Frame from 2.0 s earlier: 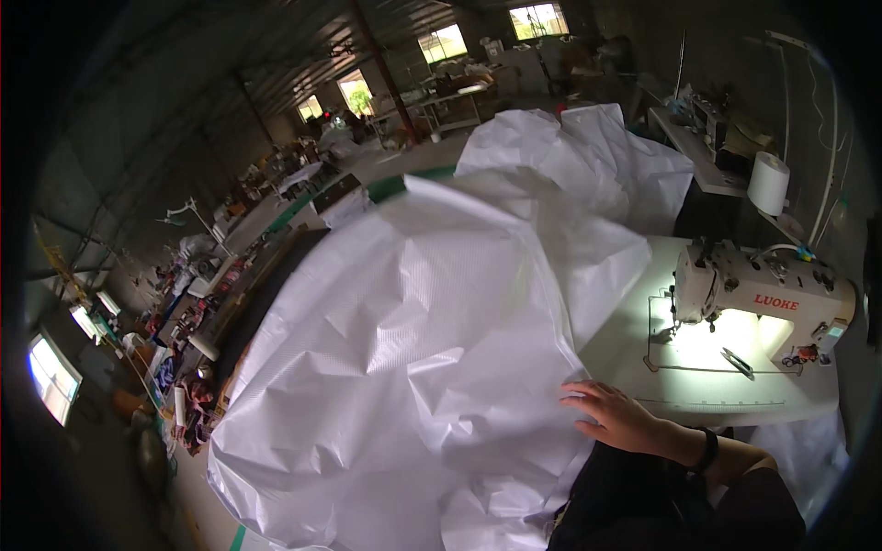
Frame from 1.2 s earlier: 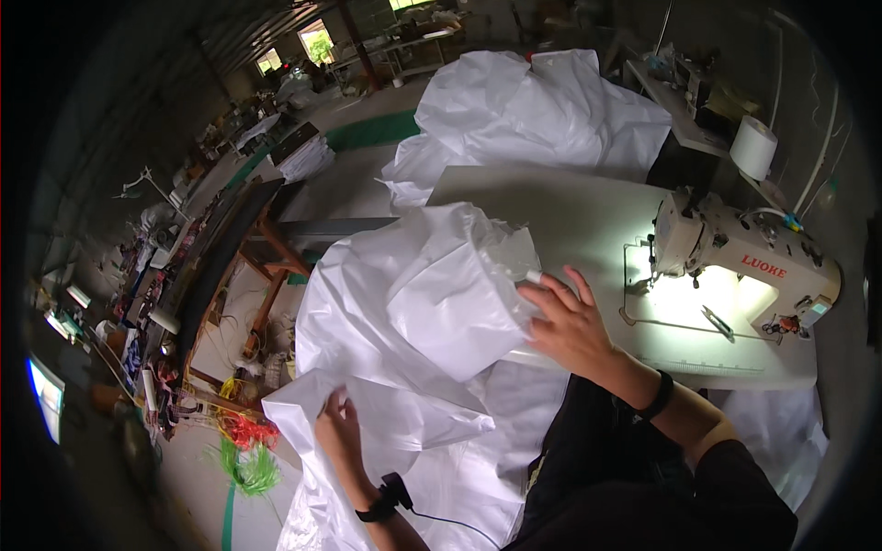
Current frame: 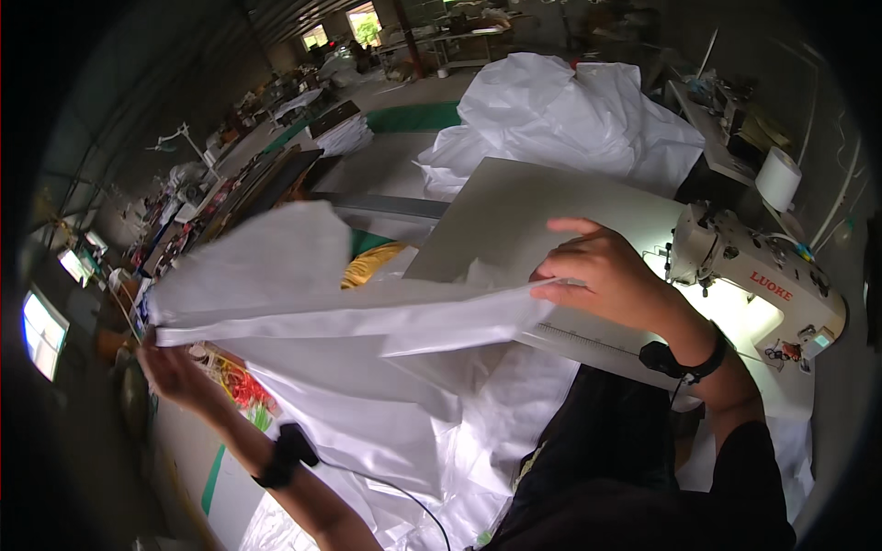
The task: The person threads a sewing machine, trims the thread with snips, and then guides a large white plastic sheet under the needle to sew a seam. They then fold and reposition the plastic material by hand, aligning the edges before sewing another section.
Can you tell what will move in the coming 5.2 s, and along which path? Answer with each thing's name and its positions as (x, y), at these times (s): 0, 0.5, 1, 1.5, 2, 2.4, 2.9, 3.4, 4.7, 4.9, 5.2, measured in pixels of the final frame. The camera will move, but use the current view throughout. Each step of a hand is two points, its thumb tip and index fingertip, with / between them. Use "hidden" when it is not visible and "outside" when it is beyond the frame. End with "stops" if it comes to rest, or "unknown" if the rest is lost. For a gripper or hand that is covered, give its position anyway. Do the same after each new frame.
large white woven plastic bag with clear liner: (365, 337) (435, 244) (462, 342) (465, 265) (474, 274) (493, 247) (481, 245) (470, 279) (453, 281) (445, 284) (427, 289)
left hand: (164, 341)/(155, 333) (376, 125)/(347, 81) (386, 446)/(362, 437) (354, 280)/(303, 244) (432, 274)/(405, 252) (466, 295)/(443, 274) (391, 251)/(378, 232) (494, 349)/(487, 321) (496, 325)/(477, 294) (478, 320)/(473, 307) (451, 310)/(447, 304)
right hand: (545, 299)/(547, 282) (649, 99)/(620, 97) (688, 72)/(669, 68) (761, 35)/(745, 25) (702, 10)/(693, 11) outside (736, 35)/(728, 35) (728, 49)/(719, 49) (729, 50)/(728, 54) stops

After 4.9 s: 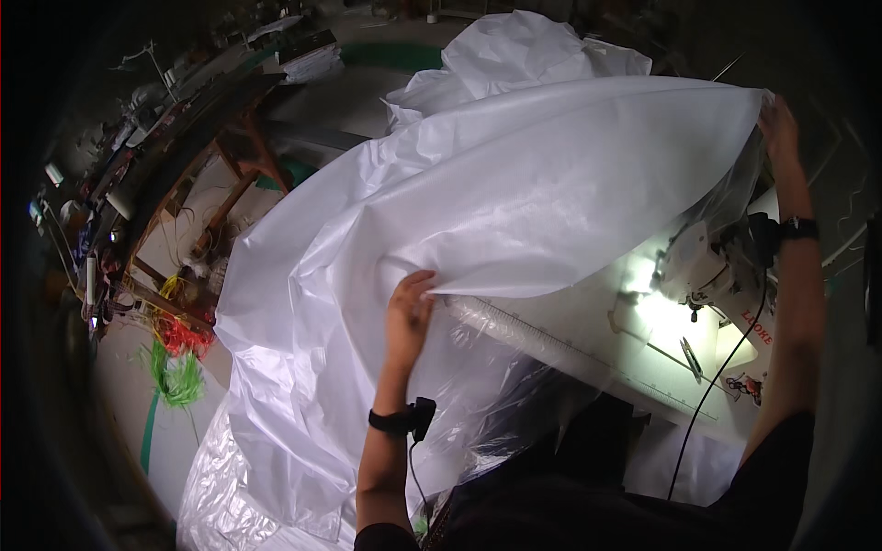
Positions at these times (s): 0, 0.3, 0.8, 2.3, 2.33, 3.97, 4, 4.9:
large white woven plastic bag with clear liner: (400, 248) (377, 252) (427, 247) (483, 216) (459, 216) (503, 316) (492, 311) (362, 270)
smaller white plastic sheet: (686, 461) (686, 461) (686, 461) (686, 461) (686, 461) (689, 520) (689, 520) (825, 416)
left hand: (433, 296)/(430, 280) (402, 278)/(398, 271) (439, 311)/(439, 304) (345, 492)/(350, 477) (388, 485)/(397, 474) (526, 253)/(522, 226) (517, 243)/(508, 217) (311, 175)/(316, 161)
right hand: (776, 91)/(769, 93) (775, 93)/(769, 95) (775, 94)/(769, 94) (677, 82)/(675, 80) (668, 97)/(671, 93) (666, 496)/(677, 494) (669, 497)/(676, 495) (755, 471)/(771, 438)

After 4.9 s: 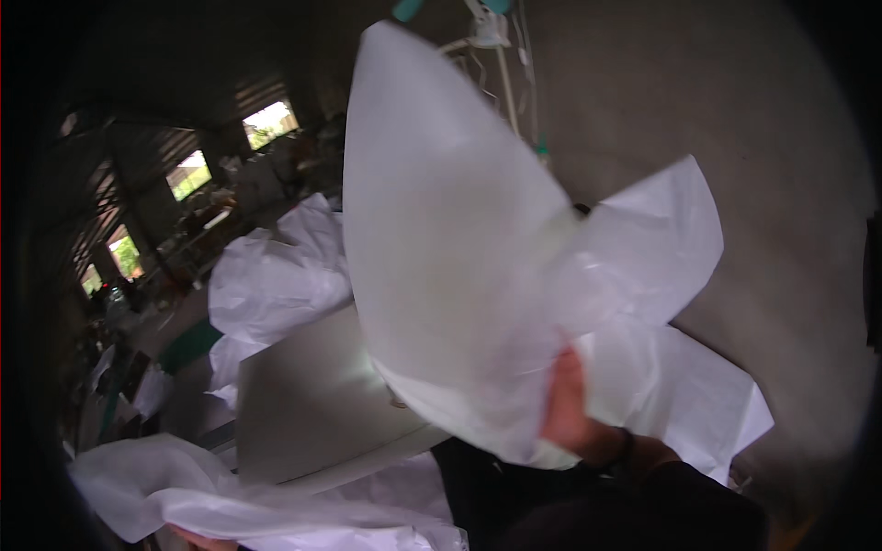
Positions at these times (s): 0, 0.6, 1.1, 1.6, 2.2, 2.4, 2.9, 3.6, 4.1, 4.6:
large white woven plastic bag with clear liner: (255, 507) (232, 513) (248, 511) (269, 496) (314, 502) (308, 495) (323, 511) (339, 540) (279, 548) (280, 532)
smaller white plastic sheet: (503, 275) (323, 374) (314, 421) (313, 386) stops
left hand: (187, 475)/(185, 467) (221, 407)/(222, 397) (154, 461)/(154, 453) (285, 434)/(273, 427) (252, 503)/(252, 502) (341, 493)/(330, 469) (372, 422)/(360, 432) (357, 472)/(352, 498) (160, 505)/(152, 498) (168, 436)/(161, 421)
right hand: (555, 360)/(533, 330) (340, 447)/(323, 418) (284, 488)/(282, 475) (430, 537)/(398, 521) (452, 528)/(443, 519) (407, 475)/(394, 470) (406, 477)/(383, 463) (399, 504)/(379, 496) (343, 530)/(313, 496) (387, 538)/(385, 535)

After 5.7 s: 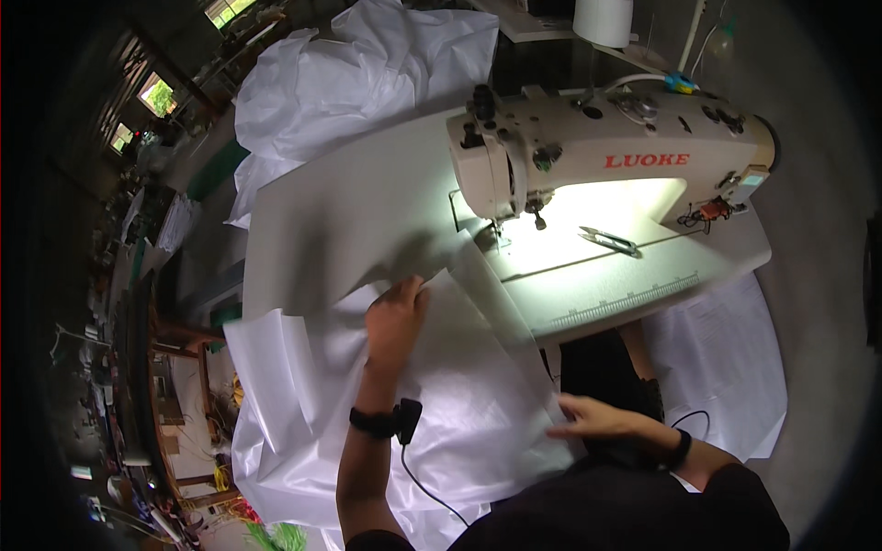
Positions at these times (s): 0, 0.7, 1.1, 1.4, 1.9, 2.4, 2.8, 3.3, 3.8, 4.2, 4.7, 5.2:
large white woven plastic bag with clear liner: (400, 413) (411, 406) (416, 413) (418, 412) (430, 420) (422, 413) (423, 414) (410, 409) (395, 415) (397, 409) (396, 406) (396, 414)
smaller white plastic sheet: (489, 296) (510, 306) (517, 315) (526, 314) hidden hidden hidden hidden hidden hidden (523, 341) (532, 342)
left hand: (424, 290)/(417, 288) (469, 256)/(456, 255) (485, 255)/(477, 250) (497, 257)/(495, 250) (516, 270)/(525, 262) (504, 271)/(511, 266) (502, 273)/(512, 263) (502, 294)/(497, 267) (508, 276)/(496, 244) (501, 285)/(498, 256) (494, 271)/(498, 246) (496, 289)/(504, 263)
right hand: (547, 433)/(546, 415) (529, 379)/(527, 379) (543, 380)/(543, 381) (550, 377)/(549, 381) (545, 372)/(549, 336) (544, 373)/(534, 341) (539, 347)/(538, 336) (527, 341)/(520, 316) (520, 314)/(516, 290) (516, 312)/(511, 290) (535, 214)/(545, 226) (533, 215)/(537, 219)

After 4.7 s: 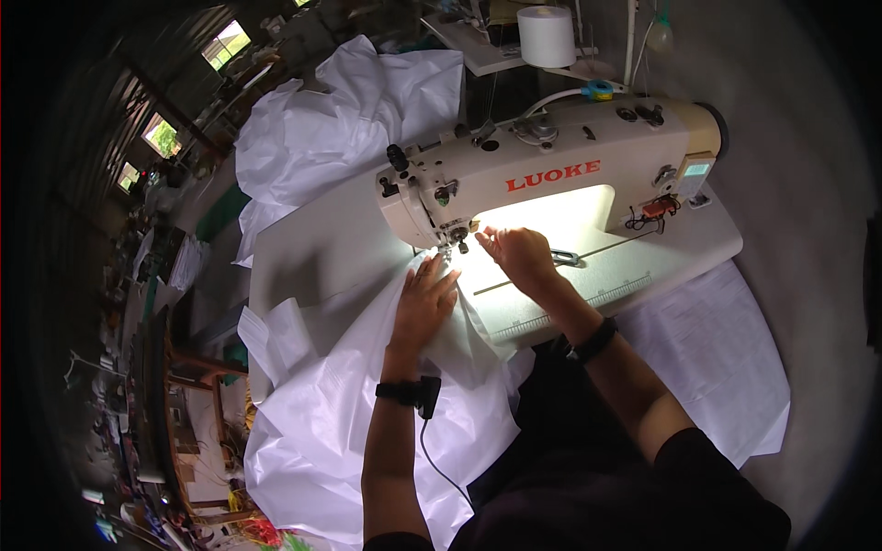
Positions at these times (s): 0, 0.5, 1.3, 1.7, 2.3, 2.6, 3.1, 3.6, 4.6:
large white woven plastic bag with clear liner: (372, 413) (372, 420) (374, 419) (369, 413) (361, 406) (372, 401) (371, 410) (354, 399) (351, 403)
smaller white plastic sheet: (489, 355) (497, 356) hidden hidden hidden (484, 337) stops
left hand: (452, 293)/(455, 271) (455, 309)/(461, 286) (459, 319)/(456, 289) (458, 309)/(458, 283) (402, 312)/(399, 286) (472, 405)/(463, 391) (410, 444)/(411, 442) (477, 450)/(451, 421) (442, 461)/(441, 458)
right hand: (478, 239)/(493, 249) (478, 240)/(485, 244) (483, 345)/(477, 318) (479, 335)/(475, 315) (462, 310)/(461, 291) (513, 358)/(510, 338) (490, 411)/(487, 390) (493, 490)/(471, 467) (455, 434)/(453, 423)

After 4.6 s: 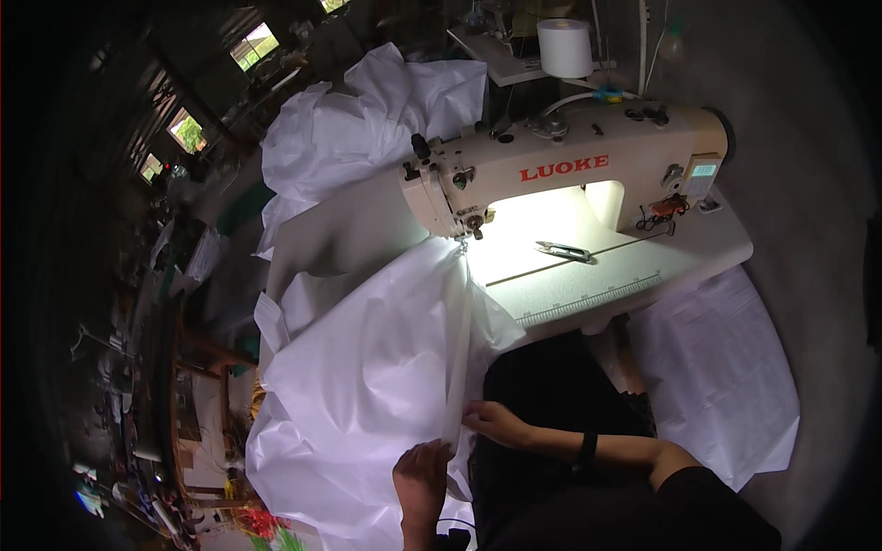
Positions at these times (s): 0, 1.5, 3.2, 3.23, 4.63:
large white woven plastic bag with clear liner: (358, 386) (380, 391) (374, 386) (374, 386) (370, 361)
smaller white plastic sheet: (492, 331) (527, 405) hidden hidden (515, 345)
left hand: (443, 449)/(442, 446) (493, 437)/(491, 433) (436, 299)/(428, 272) (435, 296)/(428, 268) (479, 424)/(455, 406)
right hand: (460, 427)/(459, 417) (514, 508)/(524, 497) (489, 352)/(482, 325) (489, 347)/(482, 320) (533, 407)/(534, 393)

